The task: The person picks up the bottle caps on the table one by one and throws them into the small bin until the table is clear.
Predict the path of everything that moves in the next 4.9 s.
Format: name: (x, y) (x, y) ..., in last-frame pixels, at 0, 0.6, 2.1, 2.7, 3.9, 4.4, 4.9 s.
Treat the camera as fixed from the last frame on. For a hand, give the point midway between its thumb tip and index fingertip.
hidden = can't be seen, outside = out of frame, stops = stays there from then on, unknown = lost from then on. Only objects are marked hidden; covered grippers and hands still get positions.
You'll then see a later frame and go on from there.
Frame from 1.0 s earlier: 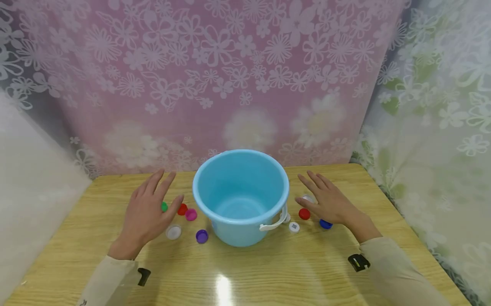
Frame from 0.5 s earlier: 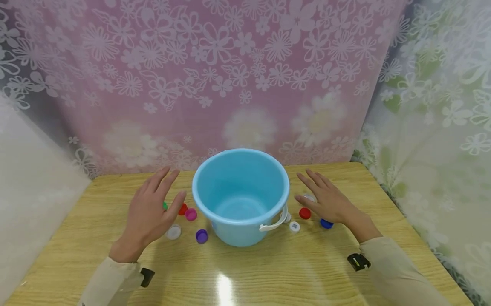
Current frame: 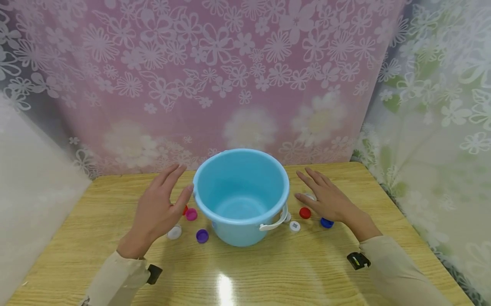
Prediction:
left hand: (194, 177) (209, 173) unknown

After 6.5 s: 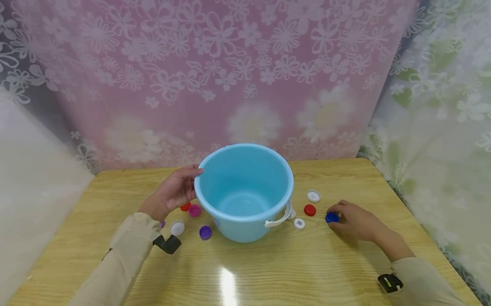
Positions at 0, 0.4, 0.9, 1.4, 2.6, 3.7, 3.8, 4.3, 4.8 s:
blue bottle cap: (332, 218) (332, 218) (334, 210) (331, 189) (305, 154) (261, 167) (259, 169) (255, 173) (253, 173)
right hand: (332, 220) (333, 220) (336, 210) (332, 188) (306, 156) (265, 169) (262, 171) (258, 175) (257, 175)

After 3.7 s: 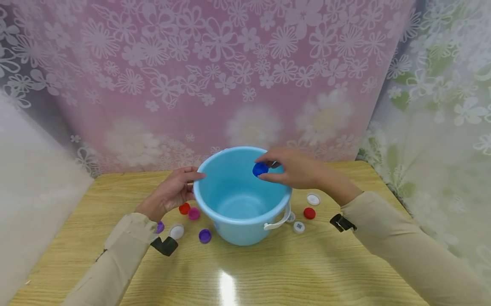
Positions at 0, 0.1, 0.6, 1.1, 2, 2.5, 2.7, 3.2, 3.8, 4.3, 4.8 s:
blue bottle cap: (260, 170) (258, 171) (254, 175) (252, 176) hidden hidden hidden hidden hidden hidden hidden
right hand: (264, 172) (262, 174) (257, 178) (256, 178) (287, 153) (313, 160) (317, 169) (317, 192) (313, 198) stops

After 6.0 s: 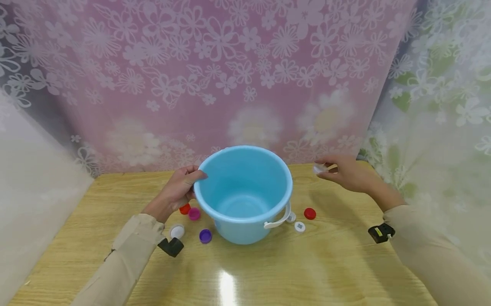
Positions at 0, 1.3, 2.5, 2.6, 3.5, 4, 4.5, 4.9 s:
plain white bottle cap: (320, 169) (290, 144) (253, 175) (252, 176) hidden hidden hidden hidden
right hand: (321, 169) (291, 145) (254, 177) (254, 178) (259, 171) (294, 157) (321, 174) (321, 193)

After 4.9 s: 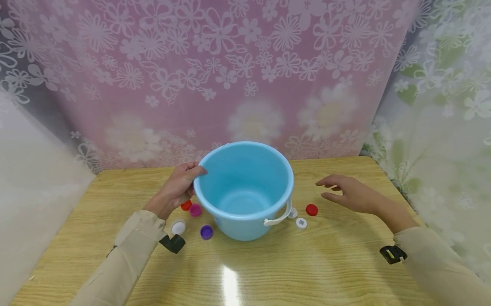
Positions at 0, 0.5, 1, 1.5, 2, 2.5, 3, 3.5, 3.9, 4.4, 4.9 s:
red bottle cap: (311, 210) (311, 210) (312, 211) (312, 211) (315, 206) (321, 181) (318, 160) (303, 146) (291, 145) (276, 151) (260, 165)
right hand: (323, 190) (317, 206) (313, 214) (314, 213) (317, 207) (324, 183) (321, 163) (308, 149) (297, 147) (282, 154) (265, 168)

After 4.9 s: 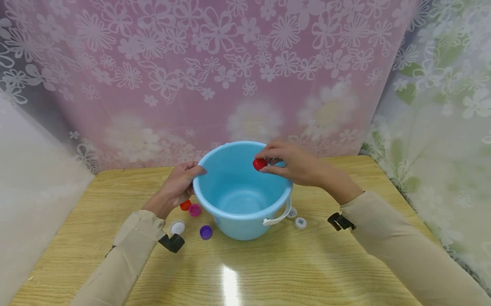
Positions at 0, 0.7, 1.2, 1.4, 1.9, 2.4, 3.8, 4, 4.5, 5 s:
red bottle cap: (259, 164) (258, 168) (262, 204) stops
white bottle cap with printed code: (301, 223) (301, 223) (301, 223) (301, 223) (301, 223) (301, 223) (301, 222) (301, 222) (301, 222) (306, 210)
right hand: (264, 168) (263, 170) (268, 164) (278, 157) (301, 156) (306, 187) (303, 223) (303, 223) (303, 224) (309, 211)

